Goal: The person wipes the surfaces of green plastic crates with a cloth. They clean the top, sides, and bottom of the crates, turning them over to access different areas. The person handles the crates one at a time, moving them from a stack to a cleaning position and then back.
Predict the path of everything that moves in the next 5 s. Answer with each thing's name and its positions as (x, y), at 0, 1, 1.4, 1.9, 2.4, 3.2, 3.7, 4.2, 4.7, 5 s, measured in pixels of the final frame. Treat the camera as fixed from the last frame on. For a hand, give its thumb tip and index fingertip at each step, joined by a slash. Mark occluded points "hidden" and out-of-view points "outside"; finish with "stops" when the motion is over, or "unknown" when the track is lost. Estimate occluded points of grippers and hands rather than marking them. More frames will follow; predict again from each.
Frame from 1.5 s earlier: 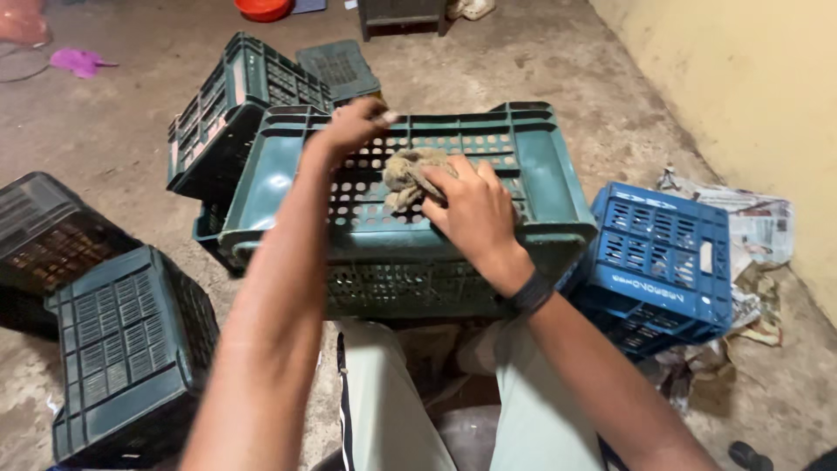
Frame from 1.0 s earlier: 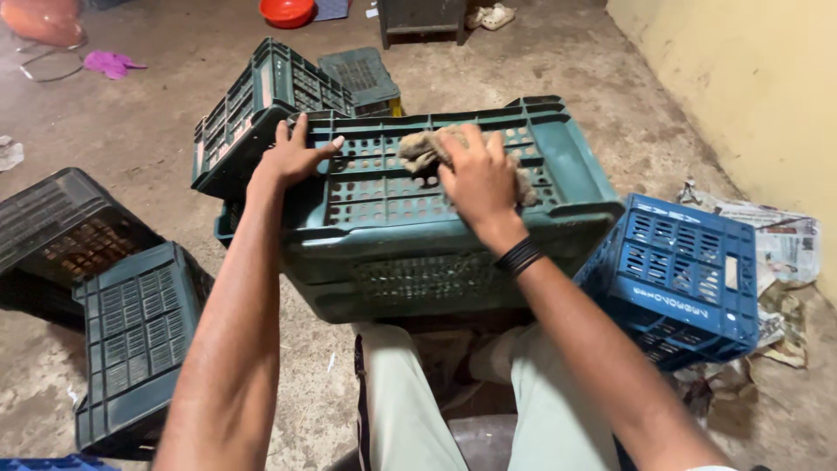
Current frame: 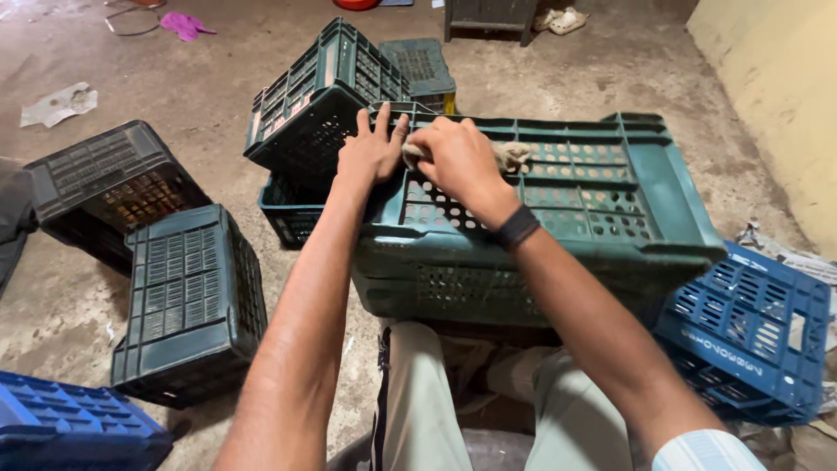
green plastic crate: (526, 216) (534, 216) (528, 220) (523, 220) (523, 221) (537, 217) (544, 217) (535, 222) stops
dirty beige cloth: (460, 152) (469, 146) (478, 203) (550, 199) (461, 190) (441, 159) (445, 203) (659, 220) (454, 210) (502, 255)
left hand: (406, 124)/(385, 103) (390, 128)/(394, 102) (377, 141)/(387, 100) (377, 140)/(388, 102) (377, 129)/(380, 104) (370, 101)/(357, 109) (387, 111)/(367, 130) stops
right hand: (423, 165)/(417, 150) (433, 128)/(428, 124) (443, 211)/(431, 205) (552, 212)/(553, 181) (402, 195)/(385, 177) (400, 167)/(390, 157) (459, 241)/(426, 205) (695, 252)/(701, 218) (457, 248)/(451, 214) (501, 287)/(523, 275)

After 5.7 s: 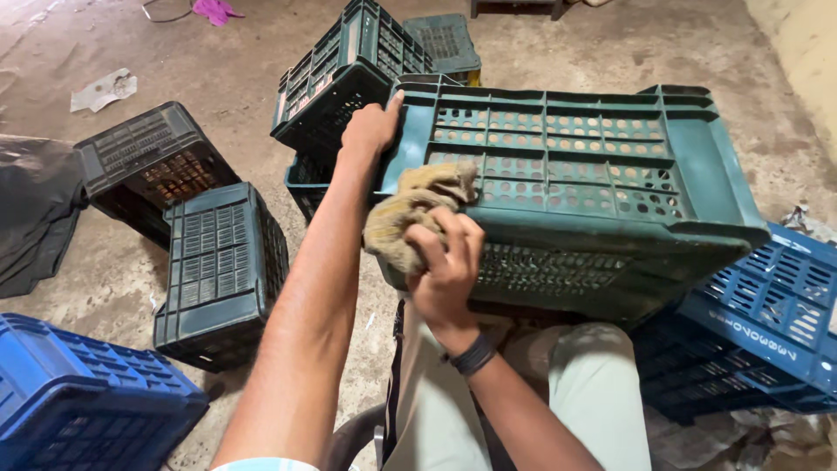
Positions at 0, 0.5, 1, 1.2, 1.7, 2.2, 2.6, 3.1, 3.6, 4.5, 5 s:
dirty beige cloth: (411, 213) (488, 155) (416, 100) (429, 104) (459, 180) (650, 160) (473, 154) (581, 129) (497, 114) (586, 216) (742, 239)
left hand: (401, 95)/(382, 116) (380, 74)/(384, 100) (373, 77)/(385, 98) (373, 72)/(392, 99) (392, 82)/(379, 107) (390, 85)/(377, 109) (389, 85)/(377, 111) (399, 98)/(381, 114) (407, 97)/(388, 116) (400, 96)/(383, 111) (371, 124)/(402, 137)
right hand: (409, 245)/(421, 231) (482, 177)/(501, 146) (405, 86)/(390, 71) (410, 102)/(394, 82) (507, 216)/(472, 181) (654, 189)/(659, 163) (465, 196)/(436, 172) (623, 127)/(611, 96) (478, 119)/(460, 103) (619, 266)/(601, 224) (775, 276)/(819, 262)

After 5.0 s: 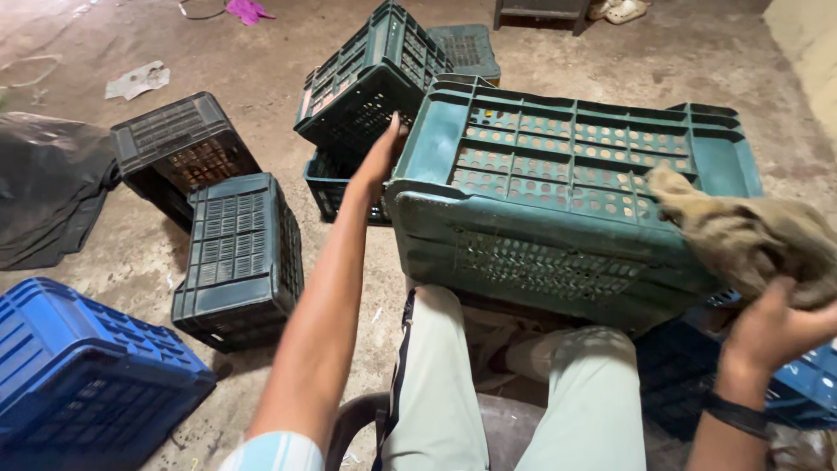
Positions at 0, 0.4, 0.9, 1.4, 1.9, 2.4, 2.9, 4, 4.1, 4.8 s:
green plastic crate: (569, 204) (573, 190) (556, 194) (543, 202) (553, 192) (565, 189) stops
dirty beige cloth: (752, 241) (754, 271) (776, 180) (734, 206) (659, 151) (473, 169) (453, 177) (439, 166) (446, 166) (459, 85)
left hand: (396, 119)/(424, 134) (401, 230)/(406, 216) (396, 137)/(392, 165) (403, 178)/(398, 182) (435, 156)/(408, 164) (431, 145)/(407, 160) (420, 128)/(419, 152) (403, 129)/(412, 153) (410, 132)/(417, 149) (443, 159)/(417, 132)
right hand: (783, 278)/(827, 265) (780, 280)/(771, 254) (795, 193)/(779, 192) (735, 201)/(762, 195) (640, 157)/(657, 140) (485, 208)/(462, 187) (461, 197)/(458, 161) (460, 184)/(447, 166) (466, 183)/(453, 164) (491, 91)/(481, 74)

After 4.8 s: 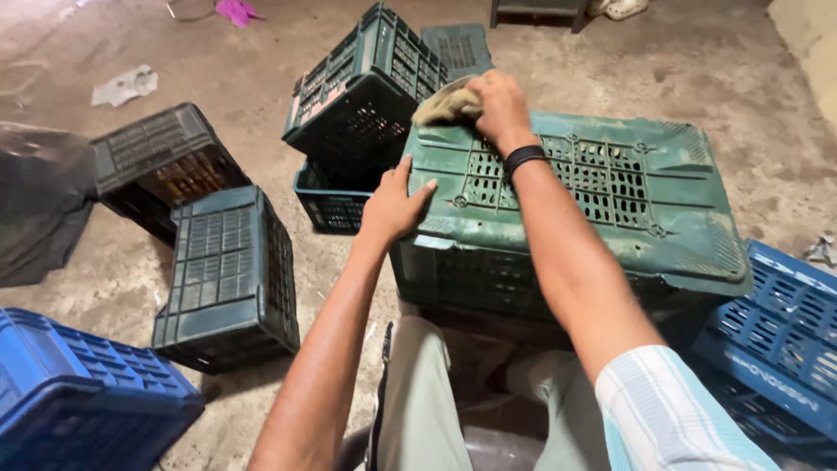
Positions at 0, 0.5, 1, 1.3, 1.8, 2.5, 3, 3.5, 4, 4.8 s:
dirty beige cloth: (450, 103) (646, 120) (494, 123) (509, 160) (680, 223) (473, 213) (674, 221) (413, 212) (653, 250) (407, 140)
left hand: (434, 186)/(406, 156) (434, 184)/(404, 154) (432, 181)/(404, 153) (430, 182)/(406, 154) (429, 180)/(404, 153) (424, 177)/(402, 152) (428, 177)/(406, 154) (403, 159)/(416, 168) (407, 159)/(408, 153) (377, 156)/(380, 143)
right hand: (484, 109)/(473, 92) (655, 135)/(653, 111) (500, 140)/(493, 121) (534, 183)/(518, 163) (690, 252)/(690, 222) (479, 243)/(472, 218) (681, 242)/(689, 222) (405, 228)/(409, 205) (640, 267)/(658, 254) (408, 149)/(406, 130)

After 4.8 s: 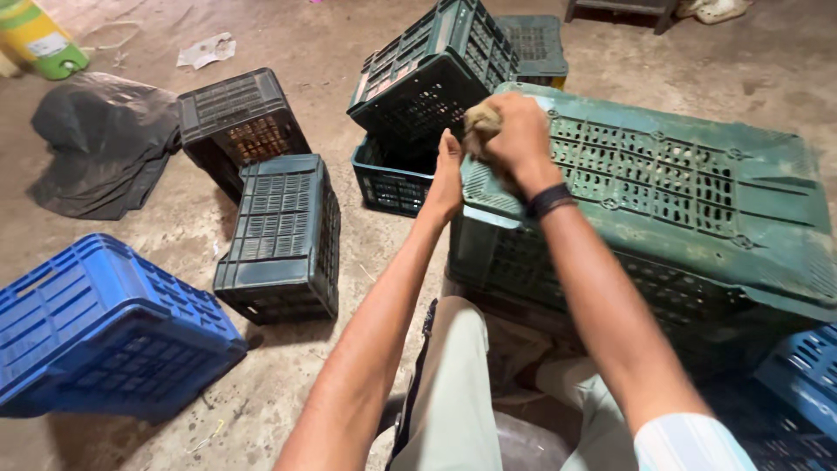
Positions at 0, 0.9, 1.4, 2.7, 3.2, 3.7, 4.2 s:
dirty beige cloth: (484, 126) (486, 195) (731, 231) (759, 207) (523, 104) (772, 144) (561, 81)
left hand: (449, 138)/(451, 127) (450, 143)/(426, 130) (474, 150)/(448, 143) (567, 180)/(564, 147) (560, 153)/(527, 119) (556, 147)/(521, 119) (562, 148)/(527, 108)
right hand: (483, 135)/(484, 116) (507, 221)/(487, 193) (745, 255)/(746, 231) (763, 217)/(779, 197) (529, 112)/(529, 94) (763, 149)/(769, 125) (562, 90)/(564, 80)

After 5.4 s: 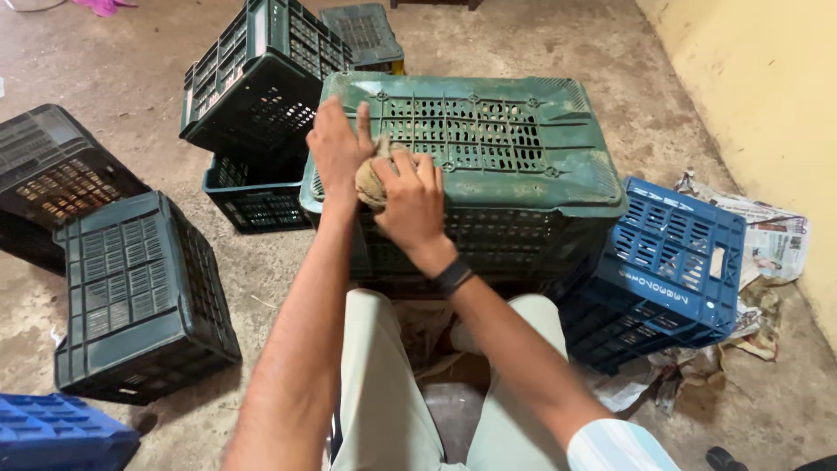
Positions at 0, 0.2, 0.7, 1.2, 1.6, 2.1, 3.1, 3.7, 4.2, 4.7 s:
green plastic crate: (460, 177) (462, 170) (473, 169) (480, 171) (481, 169) (477, 169) (467, 175) (468, 167) (471, 158) (458, 170)
dirty beige cloth: (375, 177) (404, 169) (506, 164) (335, 155) (323, 117) (332, 185) (647, 220) (600, 257) (660, 198) (618, 160)
left hand: (369, 106)/(338, 99) (341, 101)/(330, 111) (332, 97)/(324, 114) (282, 93)/(323, 102) (286, 97)/(337, 110) (277, 86)/(309, 94) (295, 131)/(295, 126) (305, 180)/(310, 184) (278, 60)/(275, 102) (309, 69)/(285, 99)
right hand: (384, 197)/(377, 166) (421, 198)/(416, 171) (488, 185)/(501, 159) (342, 162)/(324, 136) (326, 124)/(320, 110) (346, 199)/(325, 180) (647, 224)/(673, 210) (603, 240)/(611, 219) (673, 177)/(677, 146) (609, 142)/(616, 126)

